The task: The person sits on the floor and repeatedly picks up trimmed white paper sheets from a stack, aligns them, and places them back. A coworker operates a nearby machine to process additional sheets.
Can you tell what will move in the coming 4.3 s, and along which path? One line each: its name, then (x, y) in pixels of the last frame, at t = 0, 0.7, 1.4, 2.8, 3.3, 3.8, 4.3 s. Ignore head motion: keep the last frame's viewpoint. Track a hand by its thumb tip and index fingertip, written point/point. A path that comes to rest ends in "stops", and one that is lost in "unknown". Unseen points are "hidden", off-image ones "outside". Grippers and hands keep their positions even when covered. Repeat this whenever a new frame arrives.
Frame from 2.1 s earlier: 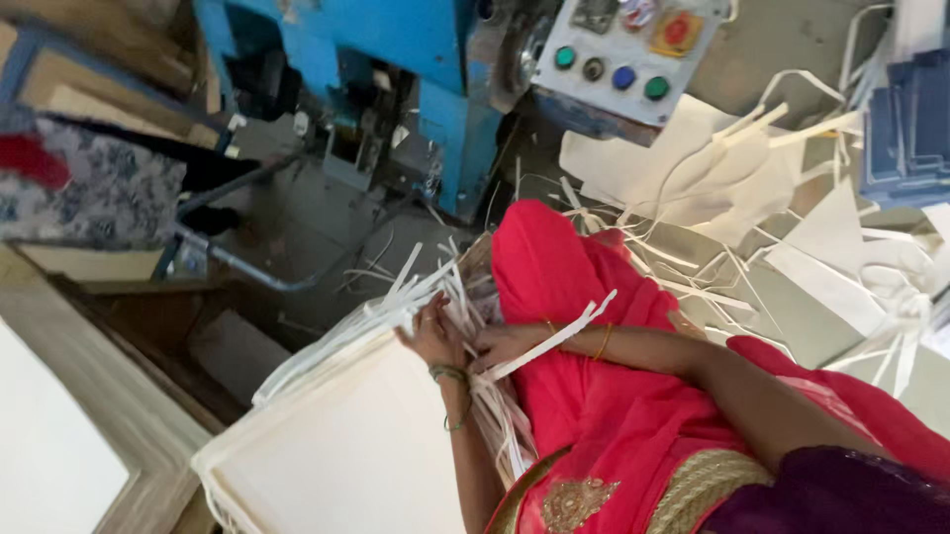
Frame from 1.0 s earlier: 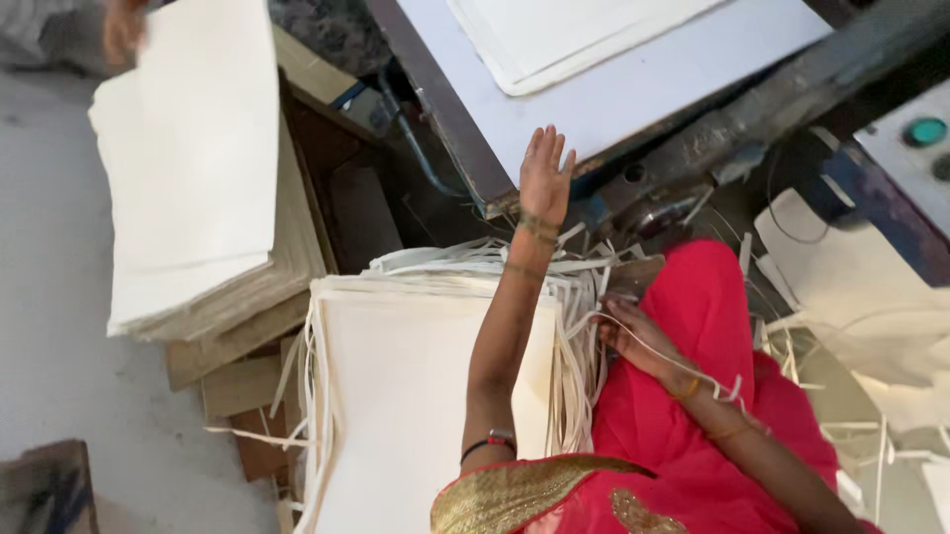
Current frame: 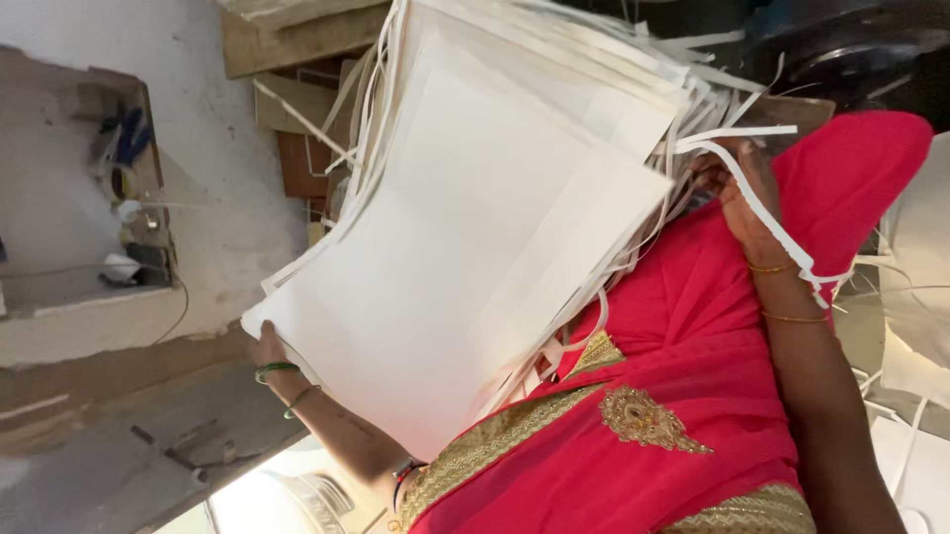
bunch of trimmed white paper sheets: (453, 237) (470, 208) (454, 201) (454, 201) hidden hidden hidden
bunch of trimmed white paper sheets: hidden hidden hidden outside (497, 126) (465, 220) (458, 214)
left hand: (260, 316)/(260, 317) (325, 294)/(316, 313) (705, 88)/(702, 25) outside (231, 183)/(237, 185) (302, 298)/(291, 316) (298, 291)/(287, 308)
right hand: (750, 146)/(712, 154) (649, 134)/(662, 137) (685, 149)/(685, 160) (730, 135)/(708, 159) (752, 123)/(704, 110) (666, 157)/(691, 115) (646, 117)/(658, 79)

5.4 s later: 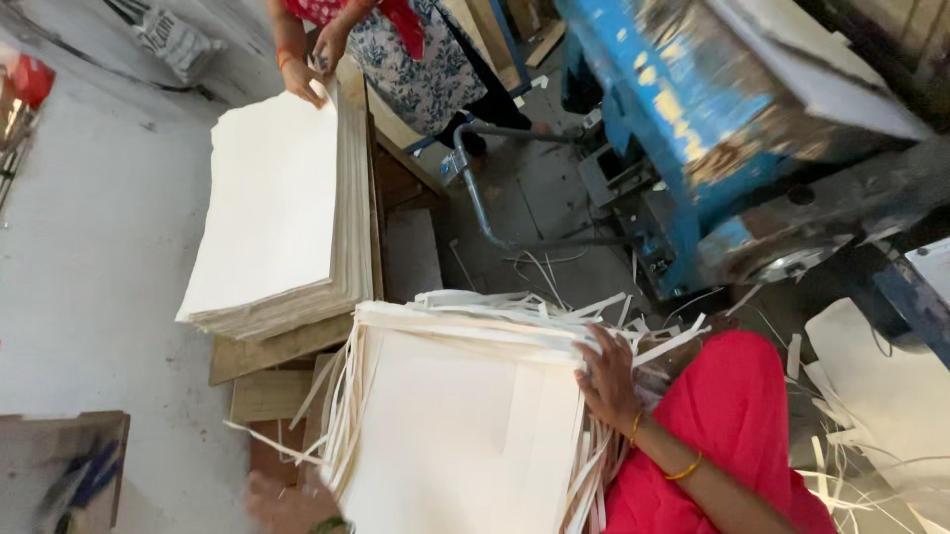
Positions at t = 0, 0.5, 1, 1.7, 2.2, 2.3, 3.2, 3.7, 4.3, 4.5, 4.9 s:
bunch of trimmed white paper sheets: (809, 33) (631, 87) (526, 253) (439, 506) (454, 480) (454, 480) (454, 480) (454, 480) (454, 480) hidden hidden
bunch of trimmed white paper sheets: hidden hidden hidden hidden hidden hidden hidden (680, 73) (497, 247) (415, 443) (448, 502)
right hand: (576, 370)/(574, 343) (611, 331)/(612, 317) (644, 301)/(622, 305) (588, 376)/(586, 345) (616, 350)/(621, 322) (623, 341)/(626, 318) (618, 341)/(609, 346) (627, 335)/(616, 340) (645, 315)/(623, 313) (632, 344)/(628, 310) (573, 347)/(581, 320)

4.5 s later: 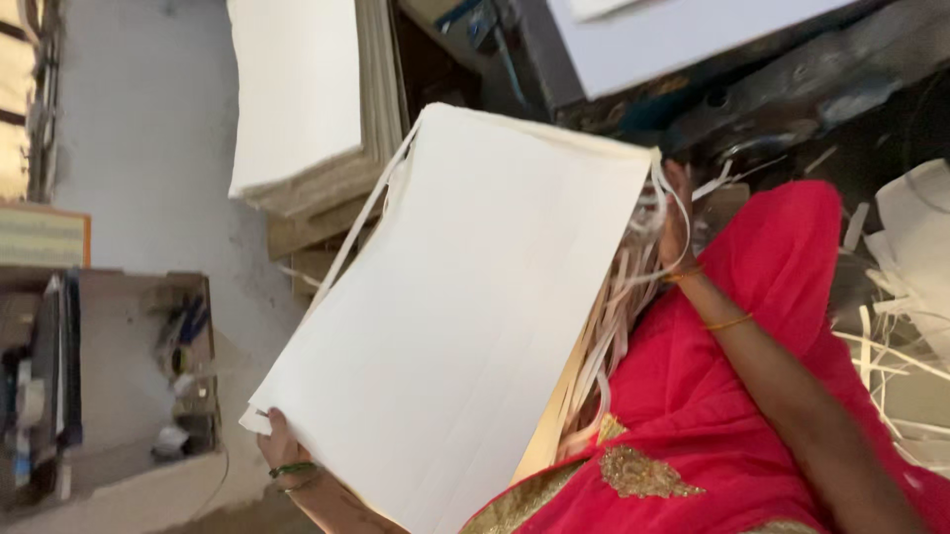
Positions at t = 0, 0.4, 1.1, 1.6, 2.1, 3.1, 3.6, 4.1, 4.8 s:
bunch of trimmed white paper sheets: (453, 304) (481, 343) (470, 314) (470, 314) (470, 314) (470, 314) hidden hidden hidden
bunch of trimmed white paper sheets: hidden hidden hidden hidden hidden outside (447, 365) (479, 332) (481, 319)
left hand: (283, 393)/(292, 399) (327, 450)/(327, 458) (400, 270)/(348, 268) (631, 193)/(625, 173) (605, 199)/(604, 181) (485, 15)/(485, 17) (287, 455)/(279, 458) (327, 428)/(313, 430) (404, 148)/(385, 158)
right hand: (668, 196)/(667, 164) (604, 201)/(615, 175) (625, 224)/(636, 182) (615, 232)/(630, 200) (613, 238)/(621, 206) (653, 203)/(658, 194) (691, 180)/(680, 181) (605, 217)/(599, 190) (647, 205)/(650, 173)

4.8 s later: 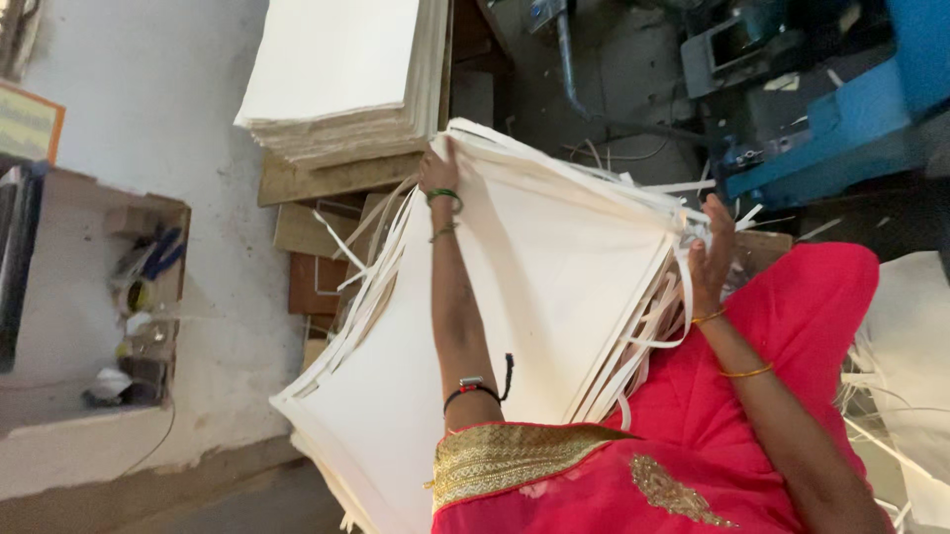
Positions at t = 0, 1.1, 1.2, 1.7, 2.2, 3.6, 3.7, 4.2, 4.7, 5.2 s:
bunch of trimmed white paper sheets: (497, 319) (552, 245) (552, 245) (552, 245) hidden hidden hidden hidden hidden hidden
bunch of trimmed white paper sheets: hidden outside outside outside (484, 328) (506, 285) stops
left hand: (447, 126)/(420, 130) (786, 115)/(776, 76) (817, 24)/(770, 19) (579, 5)/(572, 10) (258, 407)/(254, 412) (684, 221)/(687, 204) (682, 223)/(685, 212) (676, 217)/(683, 201) outside outside
right hand: (686, 240)/(693, 210) (706, 228)/(701, 212) (700, 228)/(695, 218) (717, 219)/(697, 215) (683, 239)/(692, 217) (702, 220)/(685, 211) (702, 222)/(688, 220) (698, 207)/(691, 216) (688, 217)/(679, 220) (694, 206)/(681, 207)

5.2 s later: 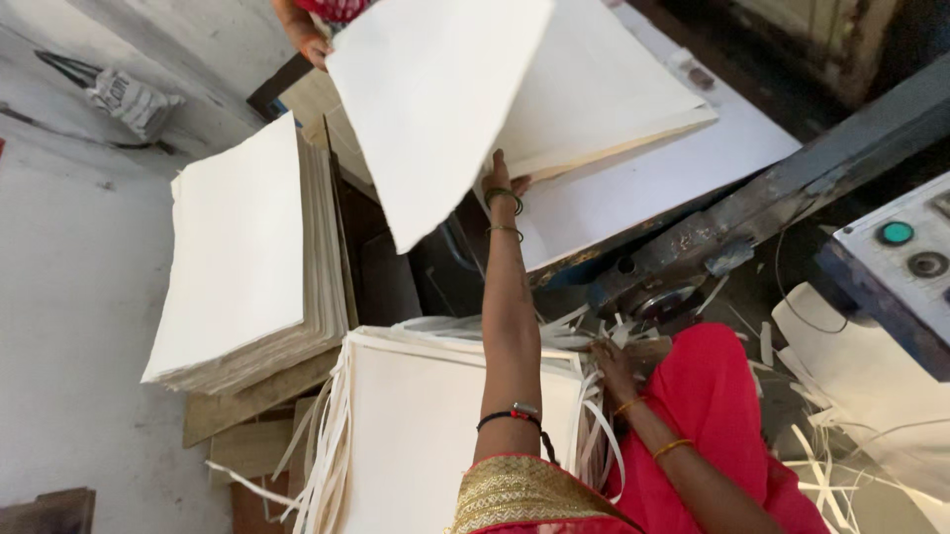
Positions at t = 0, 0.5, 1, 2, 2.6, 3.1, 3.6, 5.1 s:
bunch of trimmed white paper sheets: (594, 89) (503, 214) (421, 511) (452, 483) (448, 489) (448, 489) (448, 489) hidden
bunch of trimmed white paper sheets: hidden hidden hidden hidden hidden (577, 105) (476, 245) (424, 450)
left hand: (506, 139)/(510, 158) (398, 258)/(379, 266) outside outside (484, 320)/(455, 290) (541, 138)/(537, 148) (309, 307)/(303, 315) (390, 450)/(372, 467)
right hand: (585, 326)/(576, 328) (604, 316)/(594, 320) (621, 313)/(607, 307) (648, 322)/(635, 309) (605, 328)/(593, 327) (608, 319)/(597, 327) (614, 310)/(608, 315) (601, 323)/(592, 327)

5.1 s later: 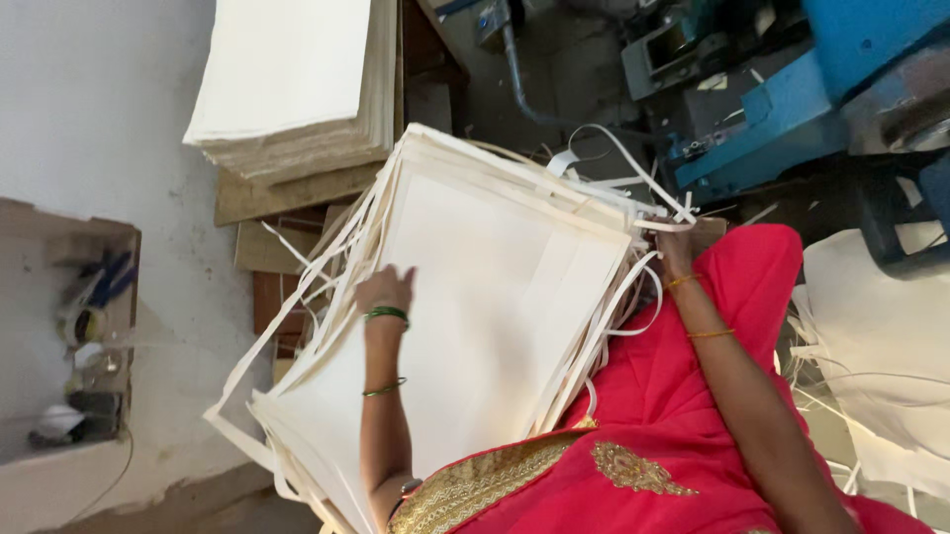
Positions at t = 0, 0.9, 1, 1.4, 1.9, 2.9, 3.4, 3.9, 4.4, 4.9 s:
bunch of trimmed white paper sheets: hidden outside outside outside (502, 119) (462, 321) (449, 305) stops
left hand: (414, 270)/(394, 282) (643, 235)/(671, 150) (698, 67)/(691, 38) outside (293, 184)/(278, 160) (271, 355)/(220, 368) (531, 240)/(493, 194) (615, 258)/(589, 209) (607, 252)/(610, 234) (609, 241)/(605, 222)
right hand: (651, 204)/(639, 207) (631, 211)/(626, 209) (635, 216)/(627, 211) (640, 212)/(628, 212) (645, 206)/(632, 204) (624, 211)/(620, 201) (647, 210)/(639, 212) (637, 214)/(631, 214) (637, 211)/(628, 209) (638, 200)/(629, 201)

